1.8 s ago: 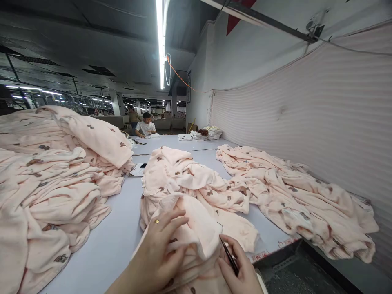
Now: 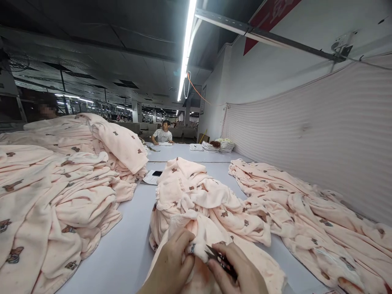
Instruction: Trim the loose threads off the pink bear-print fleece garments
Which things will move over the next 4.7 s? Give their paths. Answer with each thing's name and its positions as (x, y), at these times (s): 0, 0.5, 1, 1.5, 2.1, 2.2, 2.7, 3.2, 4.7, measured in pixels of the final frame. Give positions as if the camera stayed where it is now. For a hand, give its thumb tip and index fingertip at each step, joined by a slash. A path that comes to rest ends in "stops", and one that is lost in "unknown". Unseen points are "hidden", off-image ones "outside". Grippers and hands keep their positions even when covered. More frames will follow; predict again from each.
black thread snips: (219, 259) (220, 251) (210, 245) (234, 251) (245, 269) (245, 270) (229, 263) (224, 265) (195, 261)
pink bear-print fleece garment: (199, 238) (198, 239) (196, 243) (196, 245) (200, 244) (201, 243) (206, 238) (207, 242) (188, 237)
left hand: (184, 257)/(194, 253) (194, 238)/(200, 246) (196, 243)/(203, 252) unknown
right hand: (211, 259)/(211, 244) (211, 250)/(208, 242) (210, 250)/(204, 241) (224, 245)/(221, 246) (239, 264)/(237, 260) (236, 270)/(235, 260) (224, 262)/(224, 261) (216, 265)/(215, 256) (192, 263)/(191, 255)

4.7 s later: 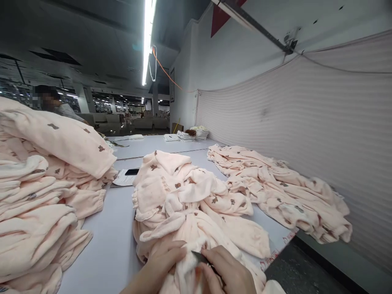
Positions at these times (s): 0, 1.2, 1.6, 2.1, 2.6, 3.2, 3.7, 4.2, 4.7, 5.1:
black thread snips: (203, 260) outside outside outside (214, 275) (205, 290) (206, 285) (203, 288) (202, 290) (194, 291)
pink bear-print fleece garment: (191, 237) (176, 290) (181, 272) (186, 264) (185, 262) (181, 264) (181, 263) (181, 266) (181, 264) (176, 265)
left hand: (187, 249)/(187, 263) outside outside (182, 287)/(192, 276) (183, 271)/(181, 284) (175, 267)/(195, 272) (176, 268)/(196, 269) (177, 274)/(195, 281) (175, 271)/(193, 266) (171, 275)/(194, 276)
right hand: (202, 263)/(197, 254) outside outside/(212, 293) outside/(207, 289) (208, 274)/(206, 279) (199, 291)/(197, 274) (199, 286)/(193, 276) (200, 289)/(195, 276) outside/(194, 278) outside/(190, 276)

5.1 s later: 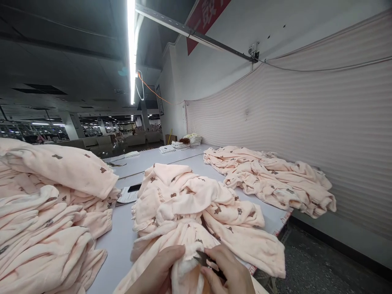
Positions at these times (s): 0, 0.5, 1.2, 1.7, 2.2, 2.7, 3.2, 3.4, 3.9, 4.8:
black thread snips: (207, 261) (212, 259) (242, 286) outside outside (206, 273) (197, 288) (192, 290) (236, 292) (220, 290)
pink bear-print fleece garment: (190, 243) (193, 243) (187, 266) (184, 259) (182, 259) (185, 259) (183, 258) (184, 260) (185, 268) (184, 258)
left hand: (187, 246)/(204, 246) (183, 244)/(190, 244) (157, 225)/(165, 228) outside outside (164, 287)/(173, 287) (166, 291)/(179, 288) outside/(182, 292) (161, 248)/(166, 246) outside/(186, 288)
right hand: (206, 265)/(202, 252) (207, 261)/(203, 256) (236, 285)/(236, 286) outside outside (201, 274)/(203, 275) (191, 293)/(187, 282) outside/(190, 282) (224, 285)/(225, 282) (210, 281)/(209, 287)

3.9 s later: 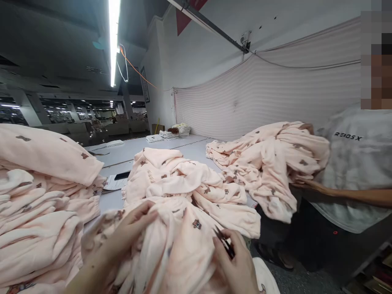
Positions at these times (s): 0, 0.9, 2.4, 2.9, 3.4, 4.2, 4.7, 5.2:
black thread snips: (224, 243) (210, 245) (204, 245) (191, 246) (189, 239) hidden hidden (229, 243)
pink bear-print fleece garment: (178, 238) (176, 232) (177, 228) (176, 228) (173, 226) (171, 223) (192, 194) (183, 239)
left hand: (160, 214)/(164, 214) (170, 258)/(182, 247) (177, 229)/(178, 235) (177, 227)/(184, 236) (175, 228)/(182, 236) (171, 222)/(184, 237) unknown
right hand: (214, 239)/(215, 238) (203, 239)/(201, 245) (197, 245)/(197, 243) (189, 249)/(189, 233) (190, 244)/(187, 236) unknown

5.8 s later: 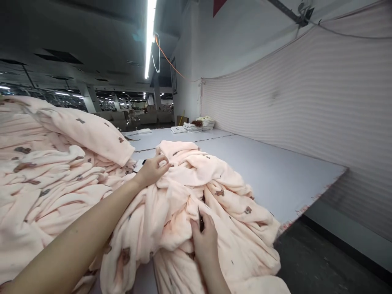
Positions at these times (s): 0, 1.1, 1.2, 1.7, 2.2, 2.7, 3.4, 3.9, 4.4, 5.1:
black thread snips: (201, 221) (223, 230) (223, 228) (204, 186) (212, 212) (199, 238) (172, 242) (187, 219) (180, 228) (178, 238)
pink bear-print fleece garment: (178, 216) (188, 222) (189, 218) (194, 186) (195, 203) (191, 217) (190, 214) (189, 209) (189, 212) (190, 217)
left hand: (169, 163)/(166, 166) (191, 231)/(197, 228) (194, 221)/(197, 219) (189, 176)/(192, 174) unknown
right hand: (193, 220)/(196, 212) (218, 229)/(211, 226) (217, 225)/(210, 223) (201, 184)/(197, 188) (211, 210)/(207, 210) (192, 239)/(190, 238) (176, 245)/(171, 239) (184, 222)/(185, 222) (178, 226)/(176, 227) (183, 241)/(179, 235)

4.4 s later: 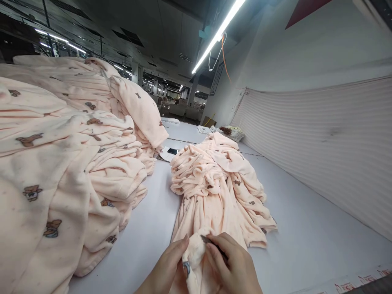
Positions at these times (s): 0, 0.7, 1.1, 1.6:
black thread snips: (212, 244) (210, 257) (182, 280) (203, 262)
pink bear-print fleece garment: (207, 222) (208, 233) (207, 238) (205, 230)
left hand: (192, 234)/(206, 242) (199, 243)/(202, 260) (182, 227)/(186, 228) (188, 253)/(192, 247)
right hand: (211, 242)/(205, 240) (218, 265)/(211, 253) (187, 287)/(183, 277) (206, 268)/(202, 263)

